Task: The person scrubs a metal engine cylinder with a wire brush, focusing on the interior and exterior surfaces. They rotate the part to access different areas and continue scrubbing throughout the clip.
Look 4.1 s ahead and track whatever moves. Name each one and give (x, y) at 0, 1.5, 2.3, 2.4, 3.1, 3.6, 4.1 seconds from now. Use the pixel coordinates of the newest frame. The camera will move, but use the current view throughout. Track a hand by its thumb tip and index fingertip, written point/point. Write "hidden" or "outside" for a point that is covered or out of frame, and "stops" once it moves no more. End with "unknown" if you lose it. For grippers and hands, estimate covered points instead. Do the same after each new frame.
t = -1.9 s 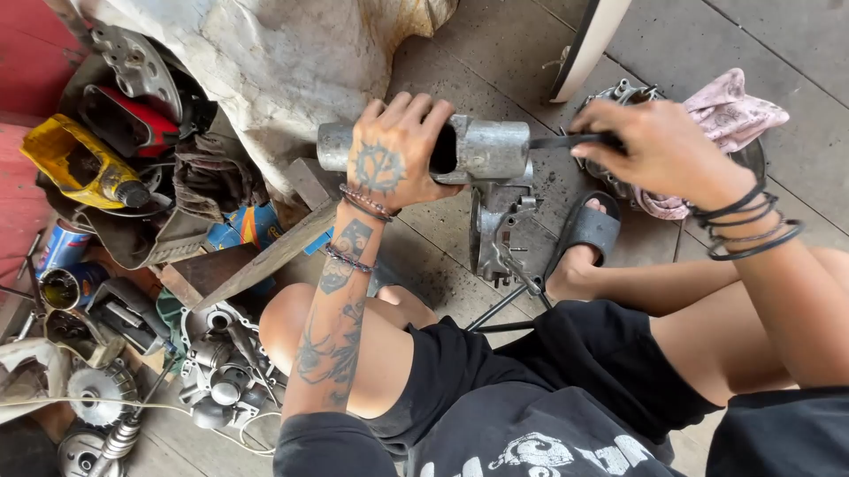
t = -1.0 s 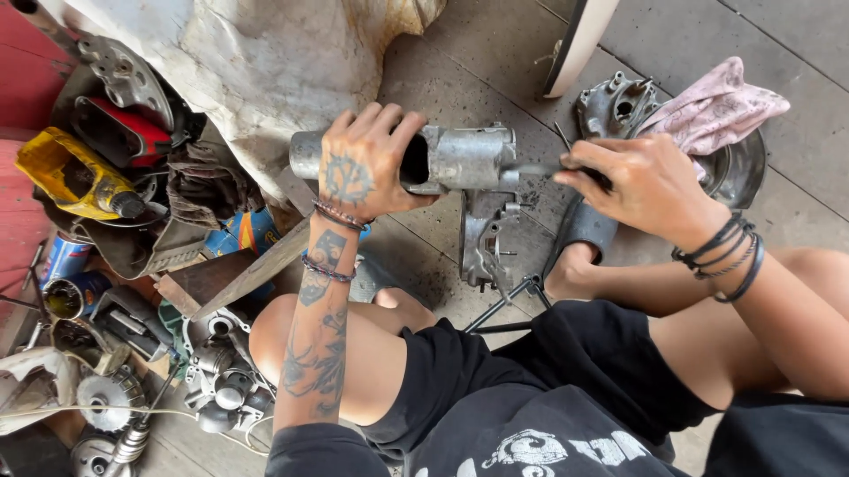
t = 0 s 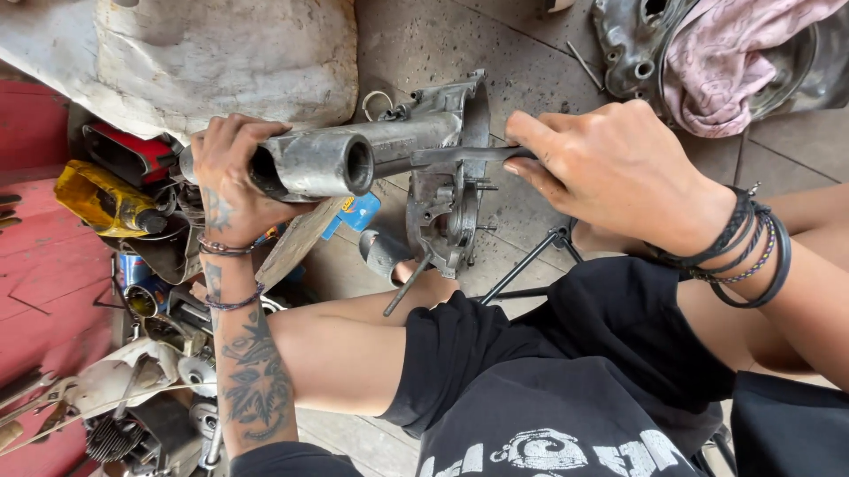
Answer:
silver metal engine casing: (338, 159) (371, 167) (370, 146) (371, 149) (377, 163) (381, 148) (392, 156)
black-handled wire brush: (458, 156) (455, 168) (445, 152) (455, 142) (449, 176) (452, 164) (459, 167)
left hand: (331, 191)/(286, 131) (376, 205)/(335, 129) (377, 175)/(327, 108) (384, 200)/(335, 112) (385, 207)/(341, 122) (393, 190)/(347, 105) (395, 211)/(364, 112)
right hand: (512, 163)/(536, 134) (476, 170)/(480, 166) (490, 150)/(476, 157) (475, 144)/(491, 137) (462, 169)/(458, 185) (460, 167)/(483, 197) (455, 170)/(475, 190)

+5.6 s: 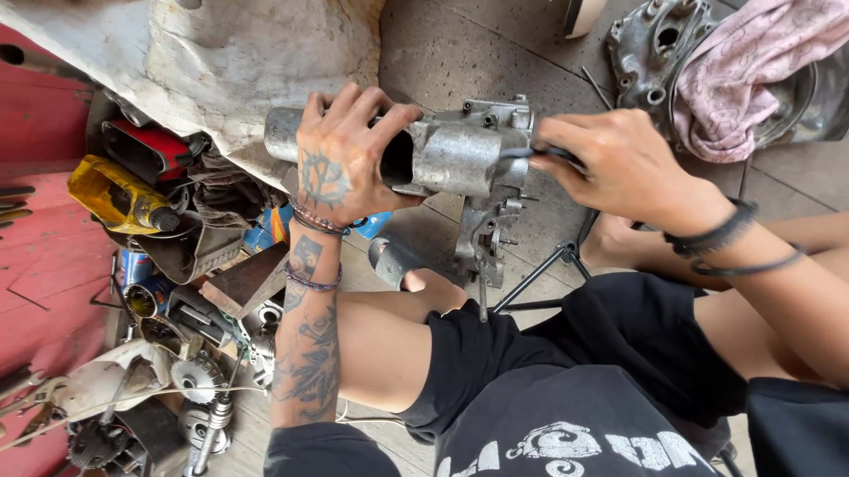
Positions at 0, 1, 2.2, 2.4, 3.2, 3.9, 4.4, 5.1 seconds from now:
silver metal engine casing: (444, 160) (444, 148) (438, 146) (442, 143) (452, 147) (453, 135) (454, 139) (428, 147)
black-handled wire brush: (533, 152) (520, 154) (524, 154) (512, 157) (528, 157) (521, 158) (509, 153) (514, 164)
left hand: (431, 184)/(414, 118) (423, 187)/(415, 105) (412, 183)/(408, 103) (420, 182)/(413, 100) (428, 186)/(422, 108) (453, 171)/(417, 91) (451, 170)/(421, 95) (418, 181)/(398, 107)
right hand: (536, 154)/(551, 152) (538, 157)/(535, 163) (555, 160)/(548, 162) (537, 163)/(540, 171) (550, 168)/(560, 165) (519, 172)/(546, 172) (512, 163)/(528, 168) (544, 178)/(553, 181)

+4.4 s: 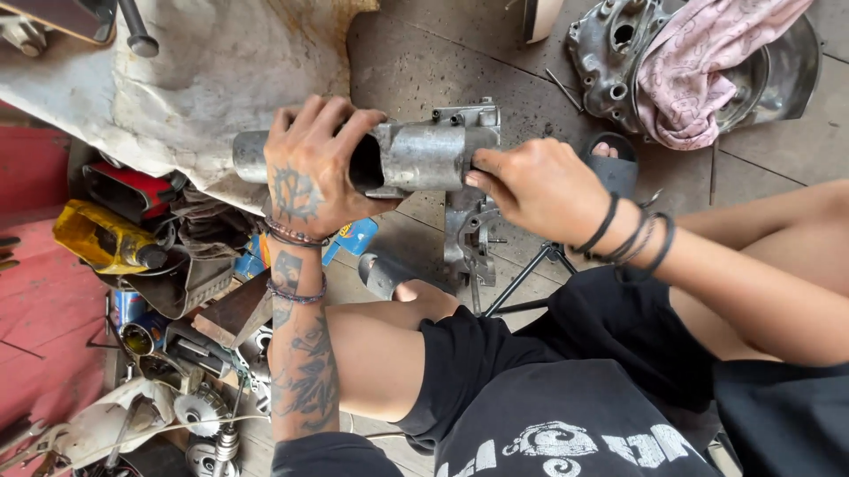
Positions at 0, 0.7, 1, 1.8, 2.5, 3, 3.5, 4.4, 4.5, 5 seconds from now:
silver metal engine casing: (415, 159) (392, 168) (394, 179) (381, 170) (384, 168) (409, 165) (394, 164) (462, 136) (471, 132) (457, 113)
black-handled wire brush: (472, 167) (477, 177) (485, 176) (587, 58) (475, 200) (501, 158) (504, 126) (512, 46) (519, 24) (541, 20)
left hand: (417, 189)/(377, 121) (387, 202)/(357, 134) (383, 214)/(365, 143) (391, 216)/(339, 134) (390, 209)/(342, 126) (409, 188)/(364, 126) (396, 185)/(350, 125) (423, 222)/(381, 131) (437, 218)/(385, 143) (479, 190)/(418, 149)
right hand: (476, 176)/(492, 179) (507, 187)/(517, 190) (514, 182)/(520, 181) (586, 82)/(589, 79) (499, 201)/(489, 214) (481, 178)/(522, 163) unknown

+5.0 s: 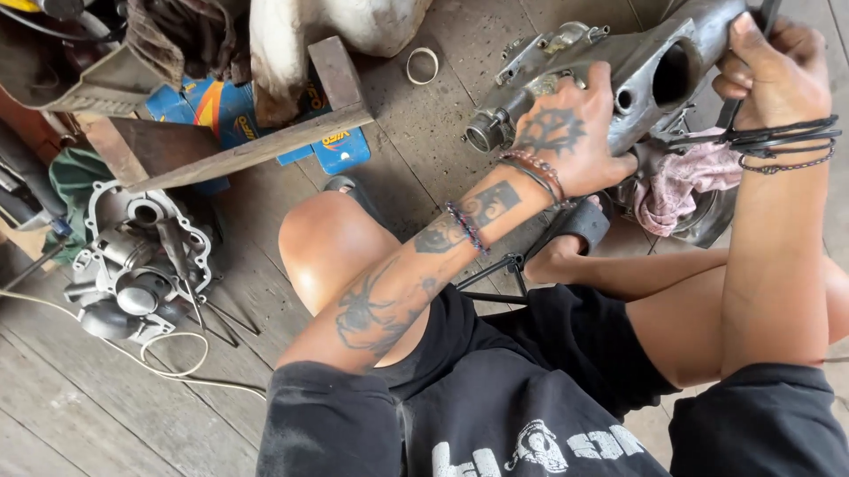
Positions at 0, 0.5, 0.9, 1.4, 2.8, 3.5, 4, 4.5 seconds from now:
silver metal engine casing: (637, 86) (618, 70) (593, 88) (622, 113) (540, 129) (549, 115) (559, 101) (572, 111)
black-handled wire brush: (749, 60) (800, 73) (776, 101) hidden (664, 39) (653, 15) (745, 82) (682, 161)
left hand: (635, 161)/(599, 92) (620, 146)/(576, 80) (561, 151)/(542, 70) (592, 183)/(558, 90) (450, 206)/(446, 192) (485, 210)/(459, 178) (503, 140)/(474, 109) (547, 96)/(542, 78)
right hand: (735, 16)/(746, 54) outside/(726, 13) outside/(682, 31) unknown

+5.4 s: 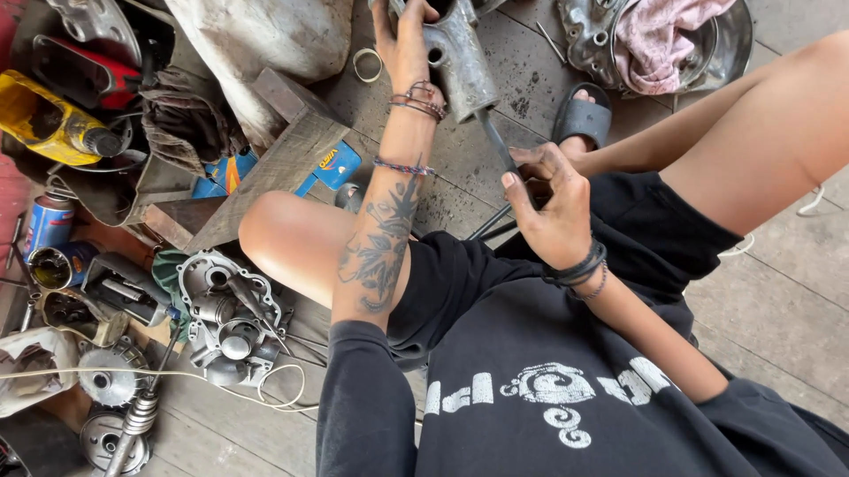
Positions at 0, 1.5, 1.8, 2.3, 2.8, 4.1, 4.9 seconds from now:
silver metal engine casing: (454, 40) (482, 15) (474, 16) (452, 24) (454, 20) (432, 11) (459, 25)
black-handled wire brush: (501, 148) (550, 141) (532, 123) (514, 136) (517, 122) (492, 138) (527, 135)
left hand: (428, 13)/outside (462, 12)/outside (453, 7)/outside (434, 21)/outside (436, 19)/outside (415, 22)/(373, 2) (442, 33)/(401, 3)
right hand: (506, 173)/(511, 161) (561, 164)/(565, 160) (532, 136)/(540, 126) (511, 150)/(517, 138) (525, 139)/(532, 137) (497, 135)/(497, 166) (527, 142)/(523, 119)

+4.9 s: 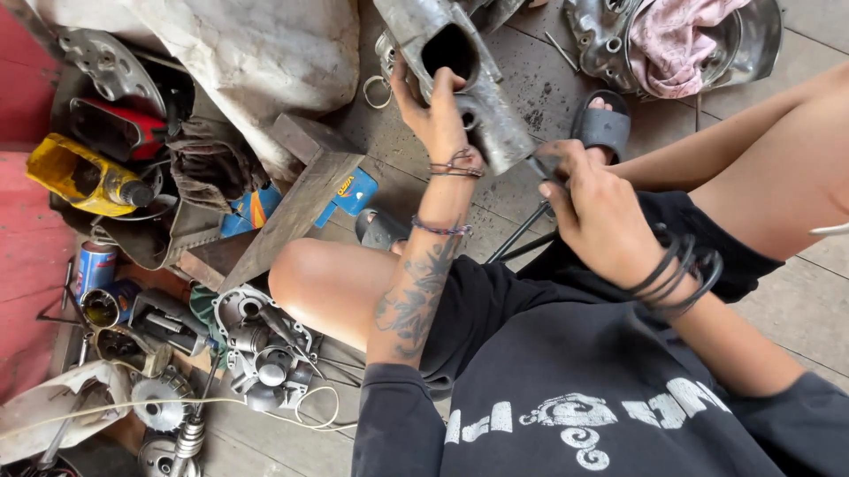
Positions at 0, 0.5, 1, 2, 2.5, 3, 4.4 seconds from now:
silver metal engine casing: (467, 64) (472, 61) (461, 53) (446, 49) (443, 54) (415, 55) (467, 46)
left hand: (450, 75)/(407, 47) (455, 71)/(405, 45) (446, 67)/(402, 38) (431, 62)/(389, 43) (426, 65)/(385, 44) (399, 66)/(379, 65) (459, 54)/(400, 21)
right hand: (545, 180)/(539, 157) (545, 169)/(557, 177) (533, 168)/(546, 181) (544, 185)/(556, 177) (553, 190)/(573, 196) (543, 195)/(555, 190) (545, 170)/(548, 166)

